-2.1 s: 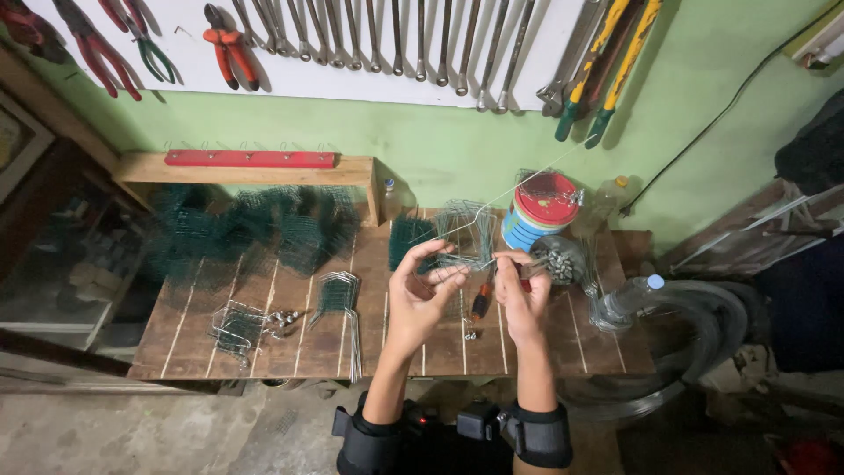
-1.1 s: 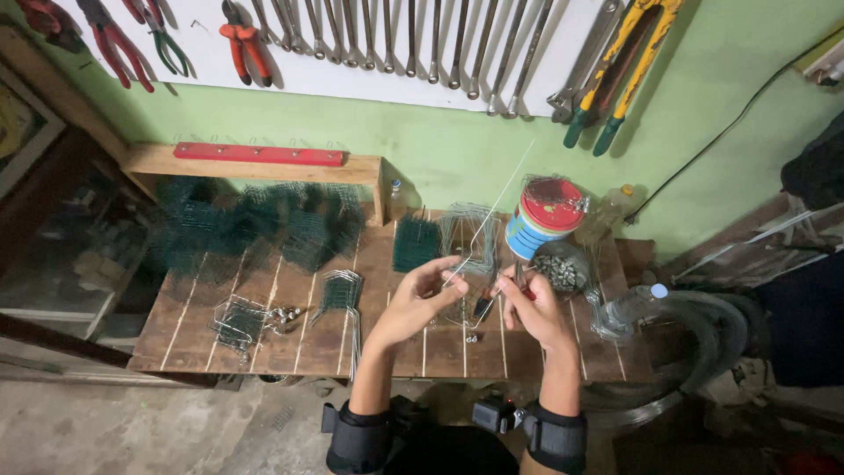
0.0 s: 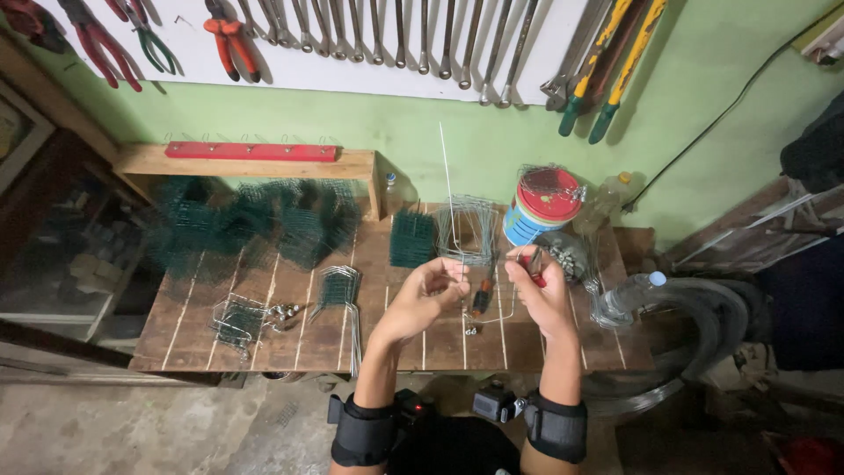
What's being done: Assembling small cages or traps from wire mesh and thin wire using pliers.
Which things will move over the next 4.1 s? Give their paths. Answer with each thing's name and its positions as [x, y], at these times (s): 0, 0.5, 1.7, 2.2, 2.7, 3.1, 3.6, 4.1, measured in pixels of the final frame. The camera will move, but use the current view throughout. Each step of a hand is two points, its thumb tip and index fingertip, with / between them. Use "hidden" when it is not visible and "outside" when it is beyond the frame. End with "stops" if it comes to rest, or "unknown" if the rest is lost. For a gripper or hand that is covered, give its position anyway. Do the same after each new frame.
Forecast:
red-handled long-nose pliers: [535, 269] [538, 268] [547, 270] [554, 269] [541, 268] [531, 274] stops
left hand: [467, 289]/[467, 274] [462, 280]/[465, 272] [471, 295]/[468, 286] [466, 283]/[464, 276] [459, 268]/[456, 264] [461, 269]/[459, 263] [469, 273]/[467, 259] [463, 269]/[465, 255]
right hand: [509, 266]/[510, 260] [508, 266]/[510, 257] [515, 267]/[519, 256] [526, 259]/[525, 249] [524, 258]/[515, 253] [544, 249]/[517, 250] [547, 246]/[522, 250] [540, 254]/[514, 257]

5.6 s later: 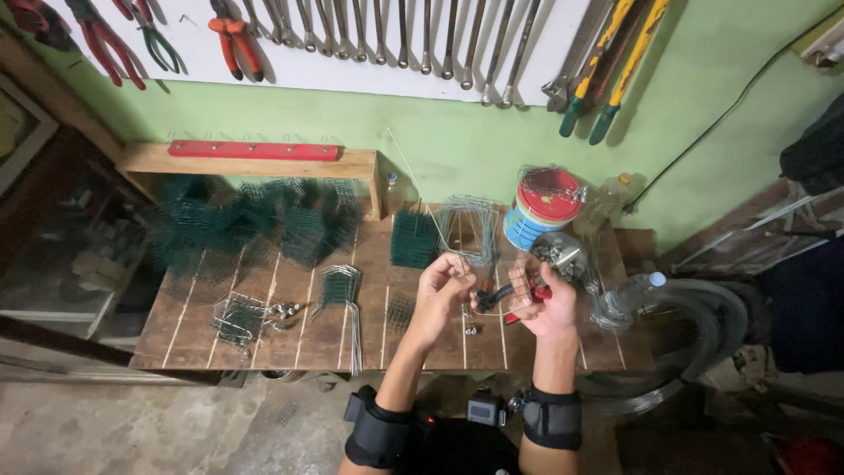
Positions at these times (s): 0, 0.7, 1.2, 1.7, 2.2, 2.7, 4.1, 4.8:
bent wire frame with mesh piece: [485, 282] [489, 286] [486, 284] [490, 285] [496, 288] [491, 286] [464, 269] [460, 265]
red-handled long-nose pliers: [538, 288] [535, 282] [538, 278] [544, 277] [556, 270] [555, 270] [525, 266] [509, 288]
left hand: [470, 277]/[463, 275] [471, 284]/[467, 280] [473, 287]/[467, 276] [475, 293]/[461, 280] [483, 299]/[468, 293] [482, 298]/[468, 295] [461, 273]/[448, 272] [454, 269]/[442, 270]
right hand: [550, 265]/[522, 266] [546, 265]/[532, 274] [539, 260]/[531, 262] [533, 262]/[531, 265] [536, 262]/[536, 265] [527, 259]/[526, 265] [504, 258]/[501, 248] [489, 276]/[489, 265]

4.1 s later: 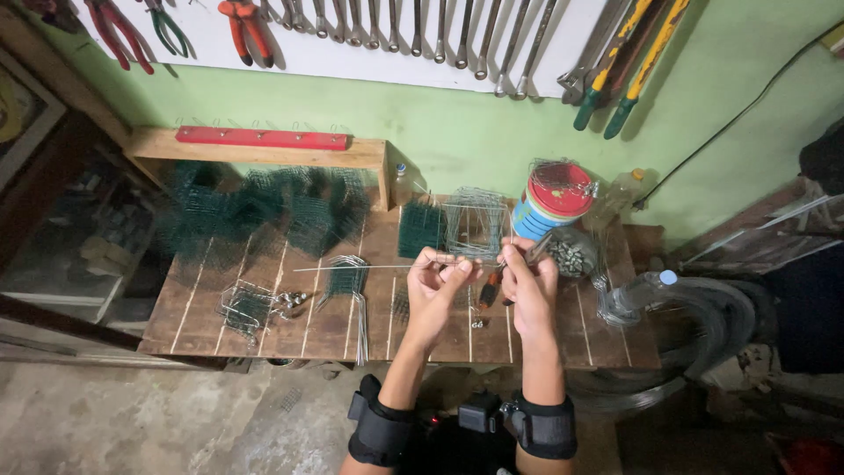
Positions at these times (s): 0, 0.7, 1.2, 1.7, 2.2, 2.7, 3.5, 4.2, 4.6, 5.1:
bent wire frame with mesh piece: [468, 261] [464, 257] [450, 251] stops
red-handled long-nose pliers: [530, 259] [514, 281] [506, 282] [504, 284] [505, 288] [503, 285] [496, 288] [495, 289] [494, 286] [495, 293]
left hand: [465, 265]/[452, 264] [458, 261]/[446, 262] [448, 259]/[438, 260] [449, 258]/[439, 261] [448, 262]/[435, 263] [451, 263]/[435, 268] [452, 264]/[437, 272] stops
right hand: [509, 250]/[506, 240] [493, 268]/[494, 257] [483, 264]/[487, 258] [483, 266]/[487, 257] [478, 275]/[484, 262] [476, 276]/[487, 264] [478, 272]/[487, 270] stops

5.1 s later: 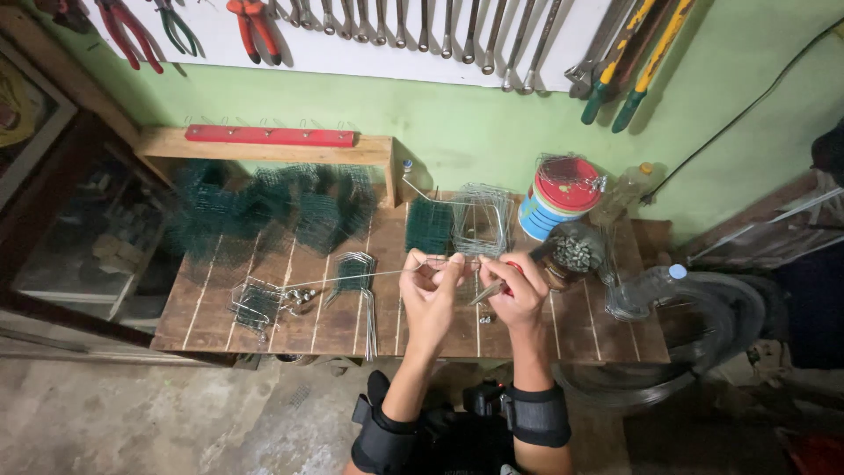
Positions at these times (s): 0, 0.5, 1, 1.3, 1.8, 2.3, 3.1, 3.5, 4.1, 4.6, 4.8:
bent wire frame with mesh piece: [454, 248] [467, 254] [485, 264] [491, 265] [486, 250] [477, 241] [457, 230] [450, 227] [449, 218] [442, 222] [438, 225]
red-handled long-nose pliers: [500, 284] [509, 291] [555, 260] [563, 259] [558, 262] [512, 267] [526, 251] [520, 258] [514, 259] [510, 260] [507, 261]
left hand: [457, 258]/[442, 267] [461, 262]/[447, 266] [477, 271]/[462, 268] [487, 274]/[473, 269] [468, 257]/[434, 230] [489, 275]/[473, 233] [449, 248]/[416, 215] [460, 257]/[429, 223] [440, 247]/[425, 225] [444, 246]/[446, 231] [432, 243]/[433, 231]
right hand: [483, 266]/[487, 259] [492, 259]/[502, 258] [536, 246]/[535, 229] [539, 245]/[536, 237] [531, 242]/[532, 235] [488, 249]/[492, 241] [505, 245]/[501, 235] [494, 248]/[491, 244] [488, 251]/[483, 248] [482, 253]/[474, 250] [477, 254]/[471, 251]

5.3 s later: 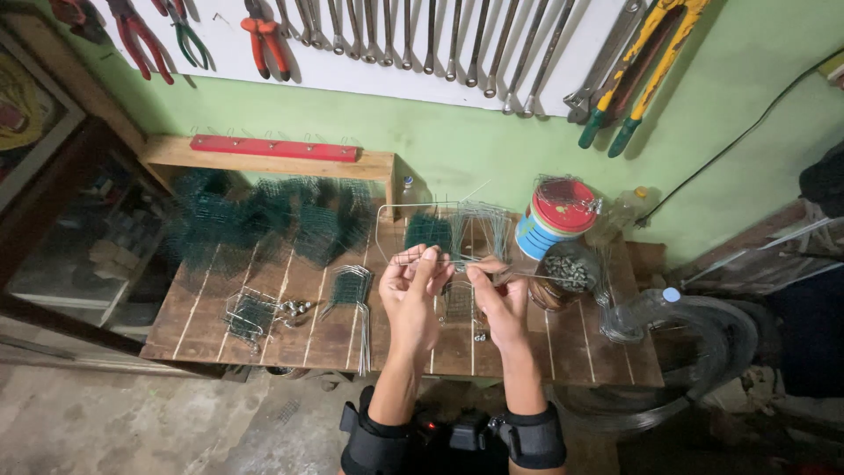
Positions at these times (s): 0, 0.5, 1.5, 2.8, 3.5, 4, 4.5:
left hand: [426, 254]/[423, 250] [452, 263]/[442, 243] [450, 265]/[431, 240] [456, 265]/[430, 236] stops

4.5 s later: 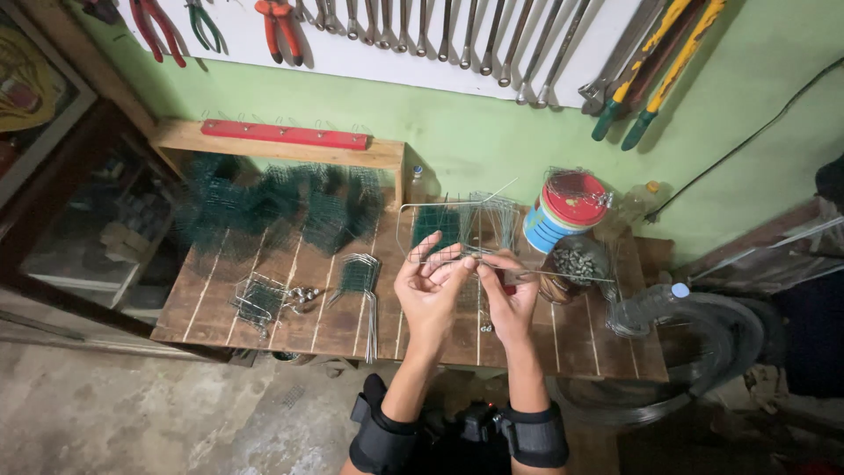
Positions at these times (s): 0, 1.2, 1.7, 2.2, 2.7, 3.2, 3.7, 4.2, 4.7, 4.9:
bent wire frame with mesh piece: [451, 237] [457, 241] [462, 241] [463, 249] [463, 248] [453, 246] [465, 244] [469, 250] [465, 249] [461, 246]
left hand: [467, 265]/[440, 234] [466, 265]/[438, 242] [471, 263]/[448, 244] [476, 264]/[456, 253] [475, 265]/[458, 253] [469, 263]/[448, 244] [473, 266]/[453, 236] stops
right hand: [481, 270]/[483, 262] [483, 272]/[483, 261] [488, 267]/[487, 261] [493, 265]/[493, 264] [494, 260]/[493, 264] [489, 264]/[488, 265] [491, 271]/[505, 258] [488, 278]/[507, 260] [485, 277]/[503, 264] [485, 274]/[497, 268]

